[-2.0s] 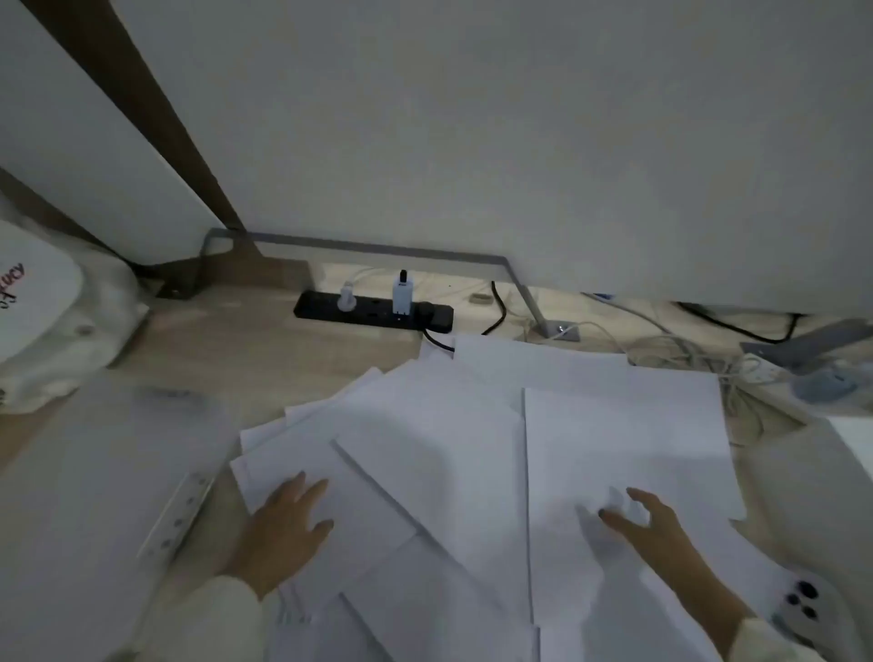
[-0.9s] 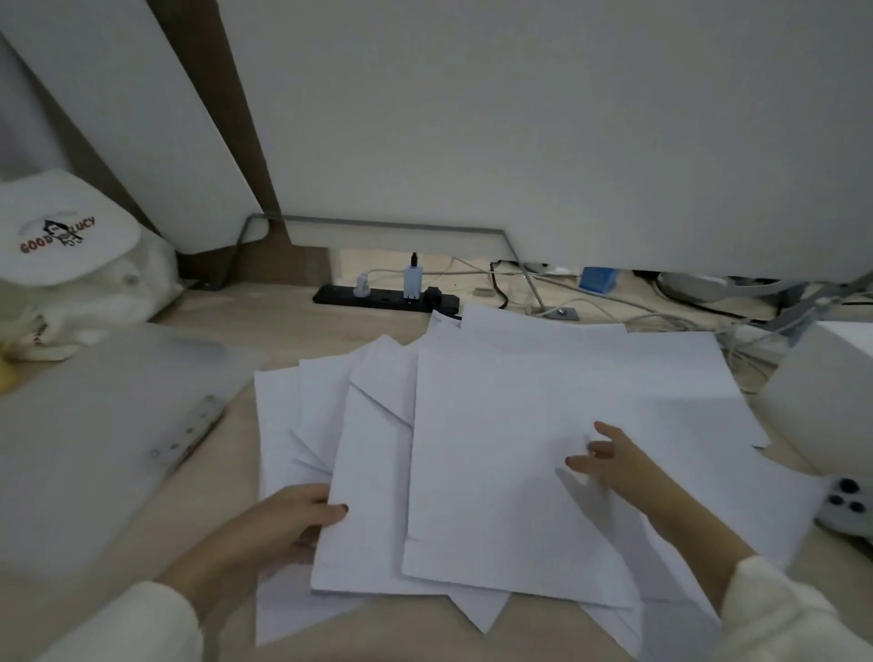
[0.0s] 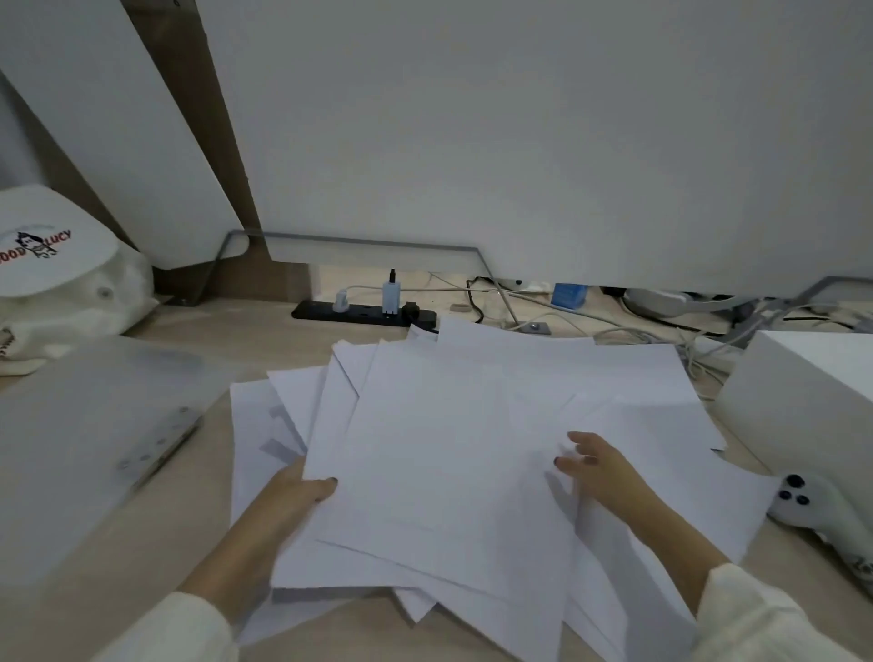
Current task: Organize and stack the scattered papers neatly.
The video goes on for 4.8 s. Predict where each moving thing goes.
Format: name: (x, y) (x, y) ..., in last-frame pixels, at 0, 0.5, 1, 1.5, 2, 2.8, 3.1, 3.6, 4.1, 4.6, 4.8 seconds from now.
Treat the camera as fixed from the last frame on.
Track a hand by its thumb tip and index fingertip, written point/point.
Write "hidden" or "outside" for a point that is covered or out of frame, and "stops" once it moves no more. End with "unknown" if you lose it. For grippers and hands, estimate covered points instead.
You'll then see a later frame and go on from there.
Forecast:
stack of white paper: (443, 478) (400, 477) (393, 486) (385, 480) (407, 465) (391, 418) (398, 295) (398, 370) (403, 392) (405, 398) (403, 401)
left hand: (332, 485)/(333, 464) (319, 486)/(310, 469) (309, 502)/(318, 465) (307, 479)/(307, 461) (346, 455)/(342, 443) (349, 424)/(333, 396) (328, 334)/(331, 309) (314, 315)/(303, 307) (297, 269)/(291, 273) (255, 219)/(273, 242) (287, 225)/(287, 248)
right hand: (551, 460)/(562, 434) (496, 426)/(522, 404) (503, 418)/(496, 415) (478, 408)/(488, 414) (491, 402)/(483, 413) (472, 427)/(464, 418) (481, 336)/(467, 311) (487, 314)/(477, 301) (499, 281)/(481, 264) (542, 221)/(541, 246) (555, 212)/(520, 258)

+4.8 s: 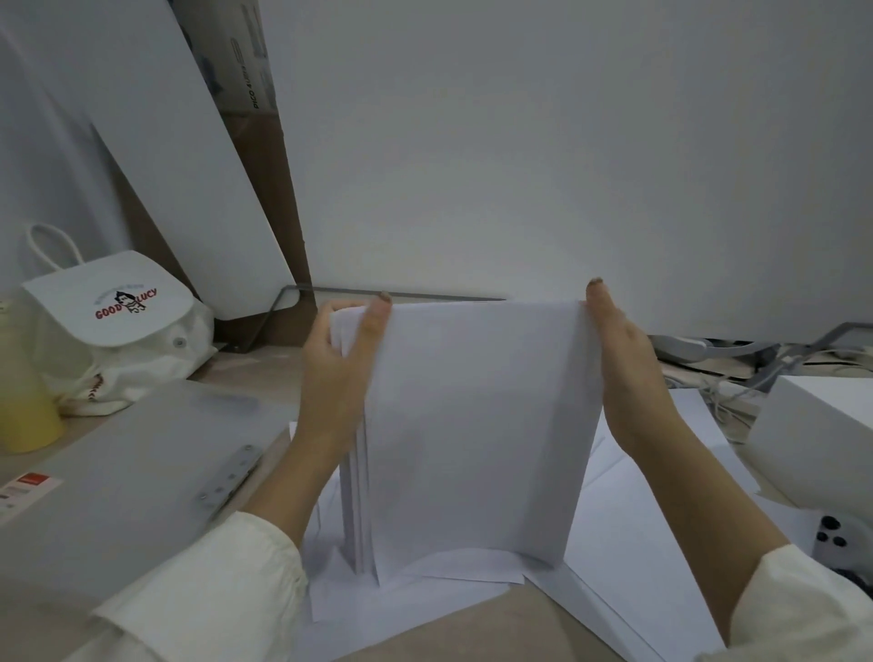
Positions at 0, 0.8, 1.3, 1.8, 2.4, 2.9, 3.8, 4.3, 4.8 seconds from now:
stack of white paper: (471, 437) (474, 446) (476, 440) (470, 452) (540, 494) (723, 594) (663, 505) stops
bunch of white paper sheets: (396, 603) (396, 603) (396, 603) (396, 603) (396, 603) (396, 603) (396, 603) (388, 499) (386, 492)
left hand: (380, 295)/(378, 313) (355, 413)/(373, 429) (385, 427)/(385, 409) (375, 449)/(374, 445) (450, 453)/(474, 467) (616, 539)/(629, 524) (408, 491)/(390, 459) (324, 485)/(332, 494) (331, 500)/(342, 503)
right hand: (589, 281)/(559, 317) (560, 444)/(529, 424) (580, 427)/(520, 437) (533, 439)/(508, 451) (634, 465)/(629, 509) (803, 559)/(792, 571) (530, 490)/(541, 466) (482, 467)/(504, 461) (452, 477)/(458, 478)

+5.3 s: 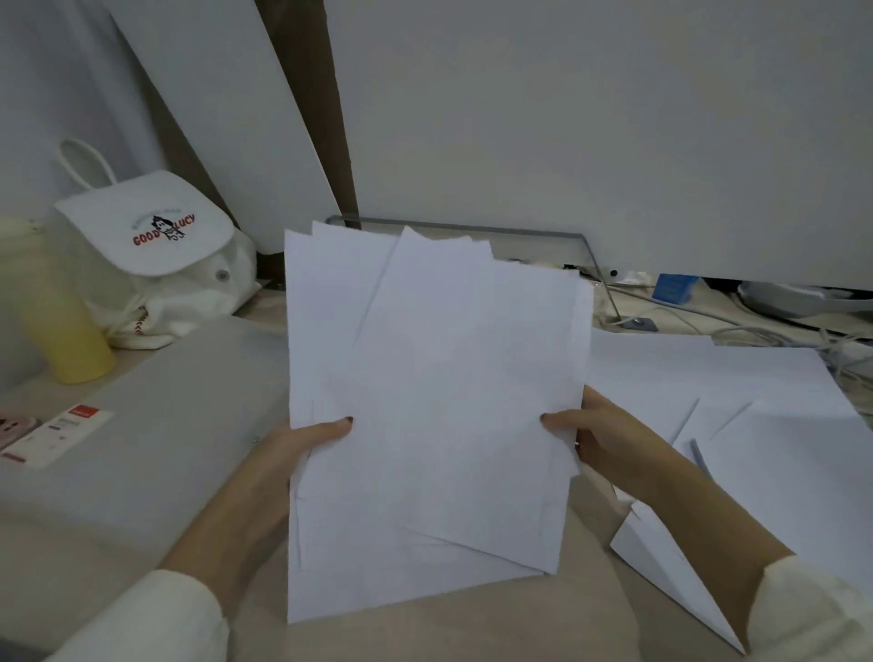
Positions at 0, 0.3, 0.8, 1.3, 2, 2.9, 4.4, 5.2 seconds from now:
stack of white paper: (798, 485) (798, 485) (798, 485) (798, 485) (798, 485) outside (393, 519) (342, 475)
bunch of white paper sheets: (436, 410) (452, 262) (471, 397) (473, 392) (659, 473) outside hidden hidden
bunch of white paper sheets: (675, 389) (675, 389) (675, 389) (675, 389) (675, 389) (675, 389) (675, 389) (726, 477)
left hand: (363, 419)/(367, 409) (371, 342)/(371, 313) (371, 309)/(375, 311) (330, 353)/(357, 340) (507, 389)/(537, 394) (791, 580)/(757, 538) (326, 461)/(329, 449) (659, 486)/(615, 449)
right hand: (536, 419)/(524, 389) (570, 318)/(545, 290) (571, 338)/(540, 329) (559, 385)/(538, 390) (734, 409)/(710, 405) outside (496, 514)/(469, 503) outside

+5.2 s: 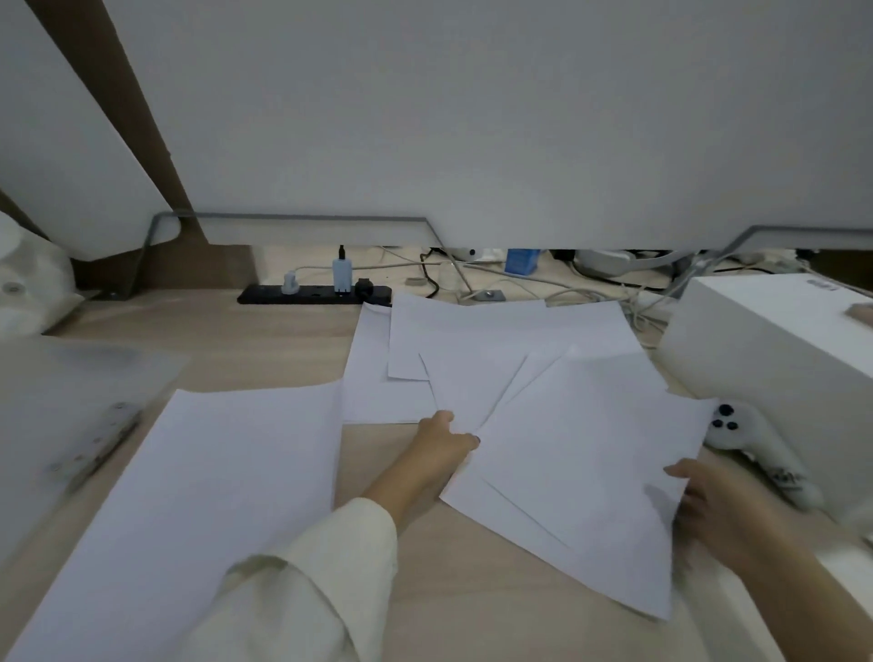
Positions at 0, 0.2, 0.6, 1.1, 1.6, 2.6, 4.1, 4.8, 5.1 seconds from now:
bunch of white paper sheets: (546, 416) (553, 423) (531, 374) (516, 383) (526, 400) (525, 386) (526, 451) (484, 244) (493, 326)
left hand: (478, 434)/(451, 409) (484, 437)/(482, 425) (405, 404)/(390, 389) (431, 402)/(432, 387) (461, 453)/(463, 457) (472, 437)/(472, 406) (462, 431)/(462, 438) (423, 286)/(413, 269) (393, 261)/(389, 257)
right hand: (659, 477)/(649, 471) (622, 485)/(620, 485) (603, 449)/(599, 435) (603, 419)/(630, 410) (602, 406)/(620, 391) (577, 370)/(580, 359) (549, 397)/(553, 397) (576, 288)/(565, 272) (601, 284)/(565, 278)

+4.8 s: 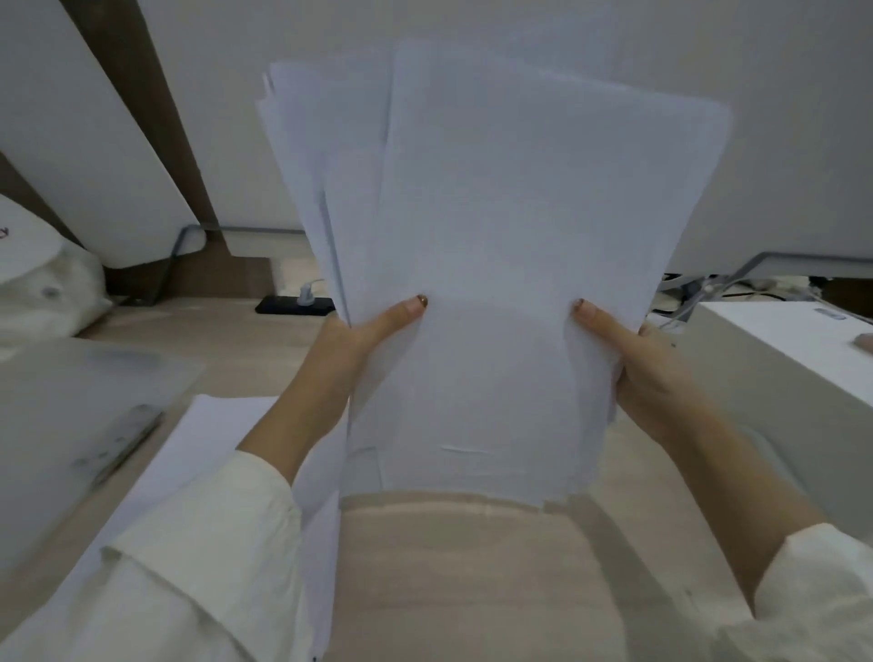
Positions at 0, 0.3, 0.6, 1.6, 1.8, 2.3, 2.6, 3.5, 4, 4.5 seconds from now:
stack of white paper: (205, 457) (205, 457) (205, 457) (205, 457) (205, 457) (245, 503) (271, 532) (354, 414) (402, 372) (400, 386)
bunch of white paper sheets: (484, 273) (491, 347) (494, 365) (483, 386) (395, 429) (228, 519) (232, 538) hidden hidden hidden
left hand: (431, 305)/(422, 288) (403, 281)/(400, 277) (417, 284)/(417, 288) (376, 354)/(385, 364) (284, 339)/(304, 347) (124, 453)/(121, 482) (149, 483)/(122, 495) (220, 412)/(222, 393) (240, 190)/(266, 233) (225, 191)/(247, 202)
right hand: (576, 310)/(566, 295) (598, 308)/(566, 301) (590, 332)/(554, 327) (579, 378)/(555, 384) (493, 406)/(478, 376) (319, 483)/(317, 444) (329, 489)/(337, 454) (403, 404)/(384, 398) (480, 221)/(454, 232) (511, 209)/(500, 252)

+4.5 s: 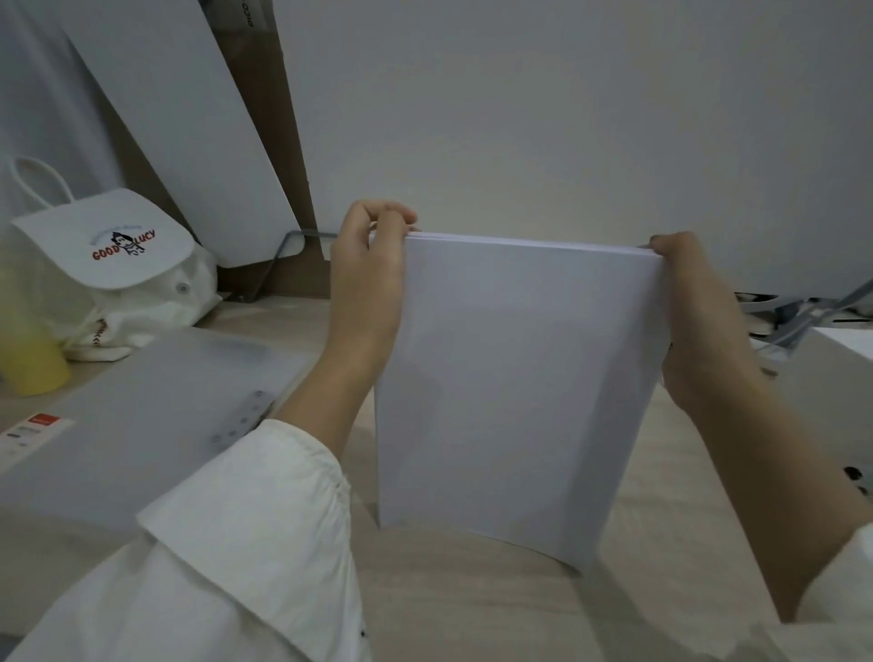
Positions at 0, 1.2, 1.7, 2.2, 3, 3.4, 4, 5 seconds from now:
stack of white paper: (511, 393) (502, 413) (516, 397) (523, 412) (530, 454) (539, 359) (524, 359) (544, 384)
left hand: (394, 207)/(415, 217) (381, 393)/(397, 416) (424, 328)/(427, 321) (410, 231)/(416, 270) (464, 404)/(445, 393) (457, 340)/(436, 340) (424, 313)/(429, 318) (462, 382)/(460, 376)
right hand: (657, 229)/(645, 270) (601, 429)/(555, 409) (623, 378)/(594, 365) (679, 246)/(685, 291) (725, 310)/(676, 378) (768, 220)/(725, 306) (659, 265)/(606, 271) (593, 385)/(590, 381)

